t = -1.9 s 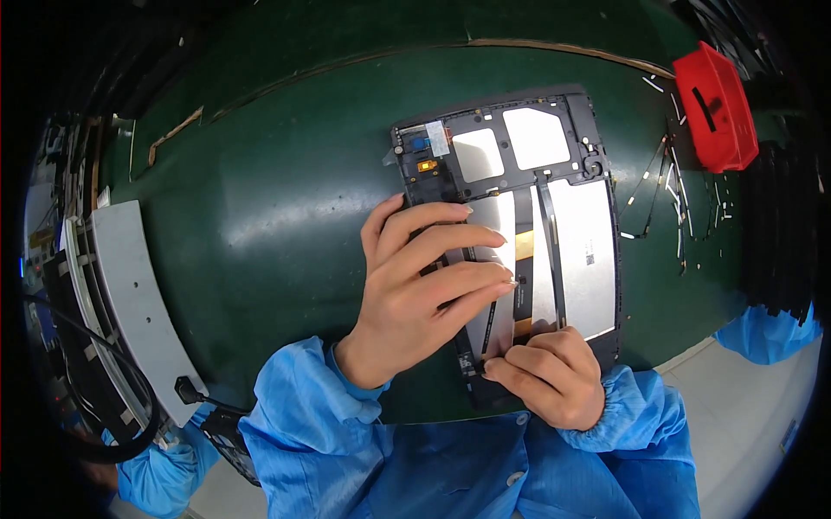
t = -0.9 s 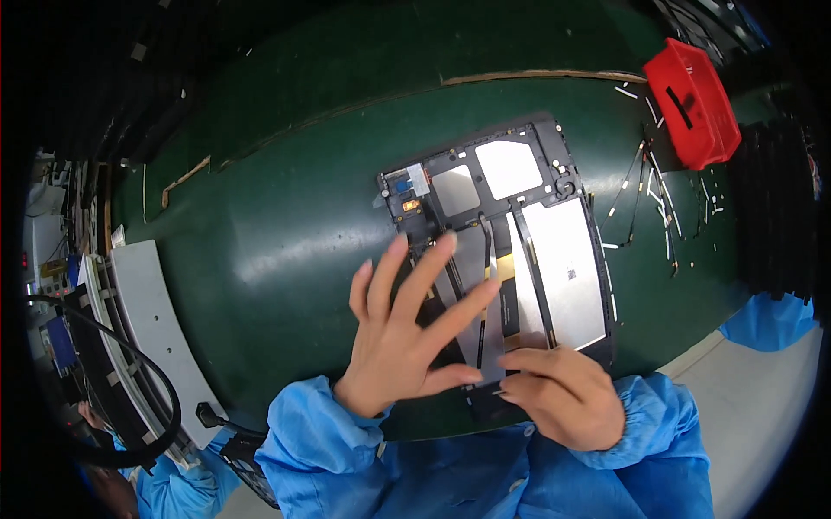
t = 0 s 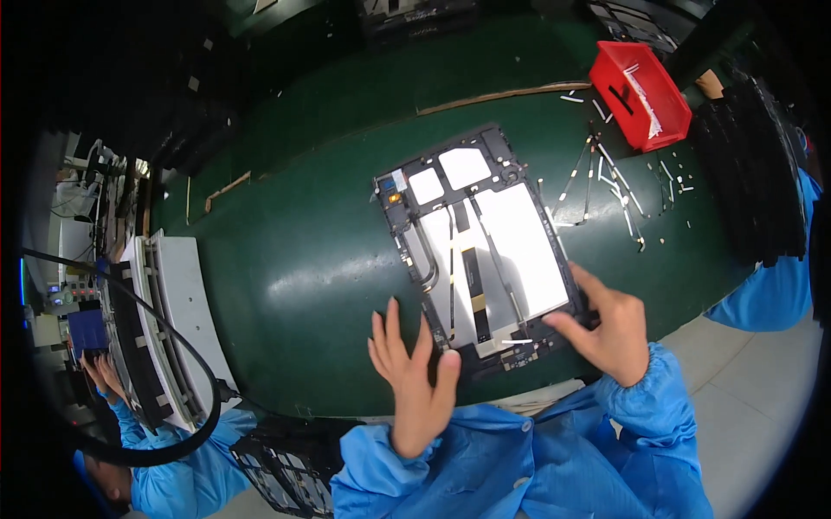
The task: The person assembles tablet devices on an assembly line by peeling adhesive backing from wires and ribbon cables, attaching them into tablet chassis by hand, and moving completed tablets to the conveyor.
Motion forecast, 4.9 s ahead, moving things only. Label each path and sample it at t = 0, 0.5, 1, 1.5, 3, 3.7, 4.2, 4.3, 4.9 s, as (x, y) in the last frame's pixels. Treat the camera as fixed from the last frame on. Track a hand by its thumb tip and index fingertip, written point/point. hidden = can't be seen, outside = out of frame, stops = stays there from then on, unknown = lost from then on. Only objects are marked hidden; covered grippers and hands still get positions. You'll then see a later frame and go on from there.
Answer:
open tablet chassis: (474, 253) (441, 138) outside outside stops
open tablet chassis: (779, 149) (779, 149) (779, 149) (779, 149) (773, 180) (606, 224) (454, 253) (457, 253) (499, 246)
small black pry tool: hidden (639, 321) (643, 317) hidden (756, 291) (690, 387) (678, 312) (675, 297) (644, 216)
left hand: (453, 353)/(423, 314) (349, 224)/(333, 174) (325, 12)/(324, 9) (541, 273)/(507, 208) (709, 145)/(690, 150) (527, 223)/(518, 203) (441, 278)/(433, 255) (436, 281)/(427, 257) (386, 336)/(359, 301)
right hand: (551, 314)/(579, 262) (599, 328)/(618, 276) (631, 302)/(639, 297) (744, 310)/(728, 281) (772, 275)/(761, 259) (697, 361)/(673, 341) (636, 305)/(636, 302) (646, 251)/(652, 245) (644, 229)/(646, 227)

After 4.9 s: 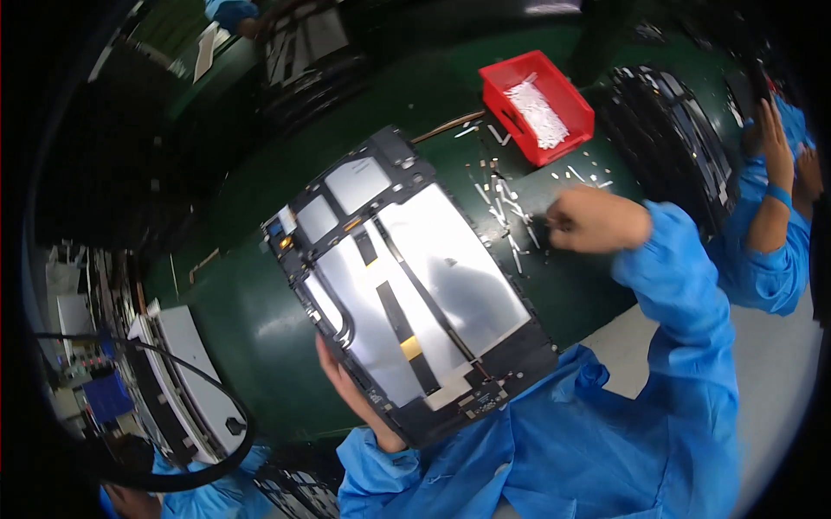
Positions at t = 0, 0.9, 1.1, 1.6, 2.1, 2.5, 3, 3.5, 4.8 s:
open tablet chassis: (405, 285) (360, 301) (354, 293) (352, 294) (383, 287) (388, 282) (393, 279) (396, 279) (391, 288)
thin black ribbon cable: (543, 221) (525, 352) (516, 325) (526, 326) (479, 319) (459, 293) (408, 300) (374, 466) (378, 441)
small black pry tool: (558, 223) (493, 399) (473, 385) (465, 384) (439, 393) (435, 389) (425, 397) hidden hidden
left hand: (340, 361)/(321, 335) (390, 458)/(397, 404) (391, 481)/(401, 402) (359, 474)/(399, 403) (400, 412)/(391, 399) (407, 400)/(383, 390) (402, 399)/(384, 393) (408, 403)/(384, 390) (404, 401)/(378, 402)
right hand: (558, 237)/(563, 232) (450, 399)/(442, 384) (446, 386)/(436, 375) (438, 389)/(436, 376) (428, 397)/(424, 380) (429, 396)/(423, 376) (423, 398)/(420, 388) (407, 442)/(397, 420) (561, 118)/(568, 98)

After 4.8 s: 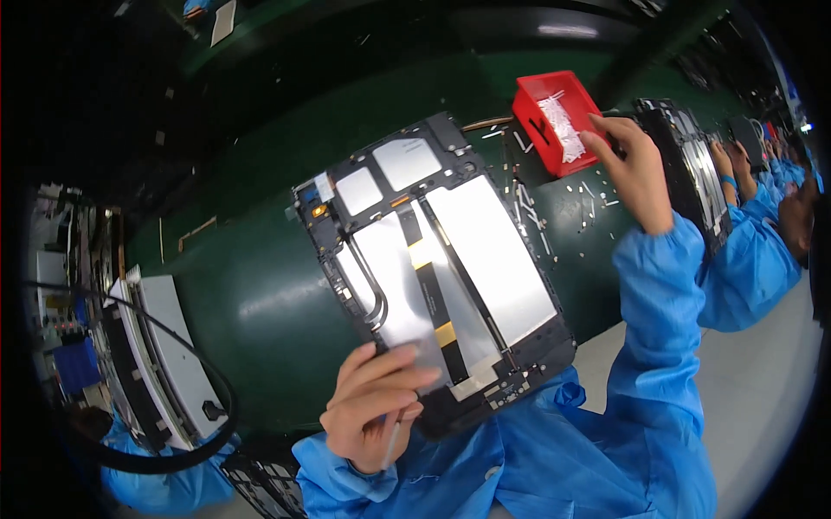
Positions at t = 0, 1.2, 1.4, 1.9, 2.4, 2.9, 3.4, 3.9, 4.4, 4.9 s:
open tablet chassis: (435, 272) (418, 265) (423, 266) (426, 262) (424, 257) (424, 257) (439, 266) (515, 168) (392, 42) (373, 57)
thin black ribbon cable: (393, 435) (408, 355) (449, 308) (439, 309) (423, 297) (409, 290) (416, 294) (461, 206) hidden hidden
left hand: (424, 393)/(401, 393) (424, 352)/(413, 343) (429, 325)/(421, 316) (423, 323)/(416, 314) (406, 347)/(391, 300) (384, 403)/(405, 266) (366, 386)/(329, 300) (433, 346)/(387, 230) (342, 363)/(317, 341) (351, 353)/(330, 330)
right hand: (587, 136)/(594, 119) (461, 400)/(440, 379) (459, 402)/(439, 382) (462, 405)/(442, 386) (459, 400)/(443, 386) (450, 422)/(442, 384) (544, 304)/(566, 246) (621, 214)/(597, 179) (432, 39)/(432, 42) (527, 92)/(504, 99)

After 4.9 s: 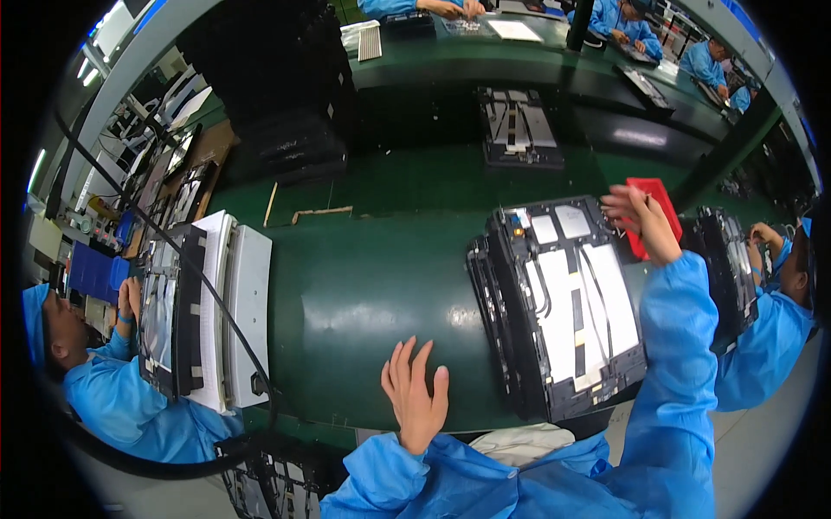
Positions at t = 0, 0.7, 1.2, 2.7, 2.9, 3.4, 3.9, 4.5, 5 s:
open tablet chassis: (571, 305) (528, 323) (472, 337) (512, 333) (542, 325) stops
thin black ribbon cable: hidden hidden hidden (628, 313) (664, 311) (661, 357) (618, 418) (598, 353) (574, 330)
small black pry tool: hidden hidden (634, 299) (641, 296) (648, 318) (664, 408) (647, 407) (584, 403) (568, 404)
left hand: (443, 371)/(428, 346) (463, 375)/(452, 346) (424, 420)/(410, 398) (446, 418)/(449, 384) (483, 444)/(456, 417) (630, 442)/(633, 438) (578, 459)/(587, 447) (515, 460)/(535, 431) (530, 421)/(515, 415)
right hand: (634, 187)/(613, 189) (569, 313)/(555, 303) (628, 300)/(632, 301) (629, 306)/(629, 318) (660, 328)/(658, 335) (632, 430)/(627, 419) (607, 438)/(601, 422) (566, 416)/(569, 400) (562, 417)/(562, 397)

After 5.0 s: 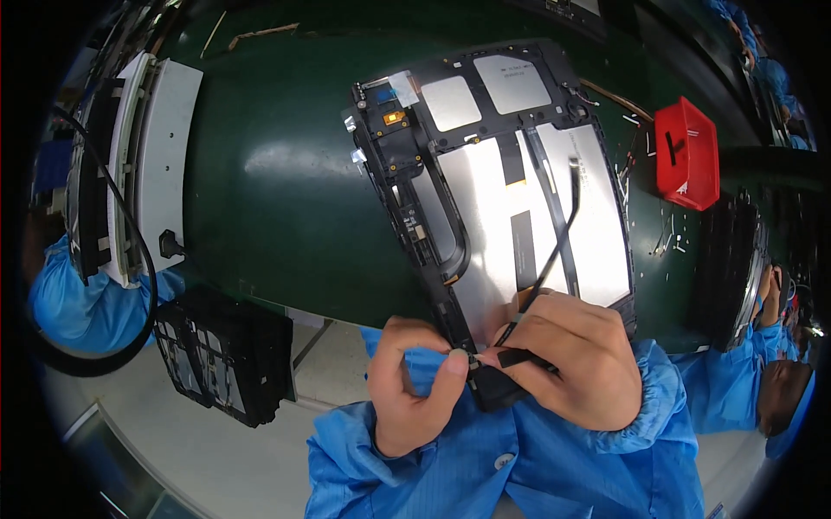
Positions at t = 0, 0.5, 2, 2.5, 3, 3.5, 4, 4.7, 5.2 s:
open tablet chassis: (509, 214) (504, 214) (538, 218) (509, 218) (505, 209) (505, 216) (505, 210) (513, 207) (513, 207)
thin black ribbon cable: (558, 249) (480, 249) (519, 433) (441, 322) (454, 318) (501, 271) (494, 258) (489, 244) (488, 241)
small black pry tool: (515, 357) (494, 362) hidden hidden (542, 352) (541, 352) (540, 353) hidden hidden
left hand: (458, 357)/(439, 342) (457, 355)/(437, 342) (504, 376)/(519, 370) (475, 306)/(475, 295) (479, 306)/(481, 292) (489, 269)/(492, 256) (484, 258)/(485, 254) (488, 359)/(474, 233) (476, 309)/(463, 215)
right hand: (501, 369)/(510, 343) (500, 368)/(497, 345) (724, 251)/(727, 228) (548, 366)/(540, 330) (513, 369)/(504, 349) (517, 371)/(505, 350) (515, 370)/(504, 351) (513, 387)/(511, 362) (500, 435)/(506, 347)

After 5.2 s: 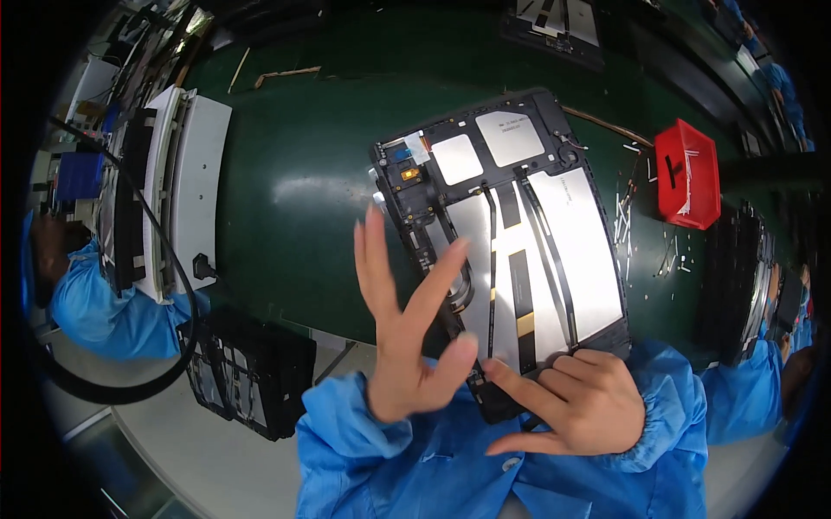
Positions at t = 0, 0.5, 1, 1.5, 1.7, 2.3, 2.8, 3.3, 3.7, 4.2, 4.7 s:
open tablet chassis: (513, 249) (505, 259) (614, 59) (570, 4) (562, 11) stops
thin black ribbon cable: (493, 275) (489, 278) (589, 51) hidden hidden hidden hidden hidden hidden hidden hidden
thin black ribbon cable: hidden hidden hidden hidden hidden (616, 243) (603, 444) (495, 397) (501, 407) (561, 314) (577, 286)
small black pry tool: hidden hidden hidden hidden (677, 38) (613, 253) (633, 405) (562, 429) (546, 408) (552, 348) (538, 343)
left hand: (479, 336)/(468, 255) (475, 378)/(425, 299) (392, 340)/(377, 264) (375, 311)/(385, 274) (366, 309)/(382, 273) (369, 319)/(386, 288) (529, 433)/(546, 385) (521, 408)/(520, 392) (491, 397)/(479, 348) (474, 435)/(465, 365) (444, 432)/(465, 359)
right hand: (503, 448)/(508, 370) (591, 316)/(602, 251) (693, 99)/(674, 85) (617, 17)/(621, 24) (649, 22)/(636, 32) (609, 259)/(618, 258) (606, 433)/(602, 433) (522, 456)/(518, 441) (512, 428)/(509, 411) (518, 361)/(522, 348) (513, 347)/(515, 334)

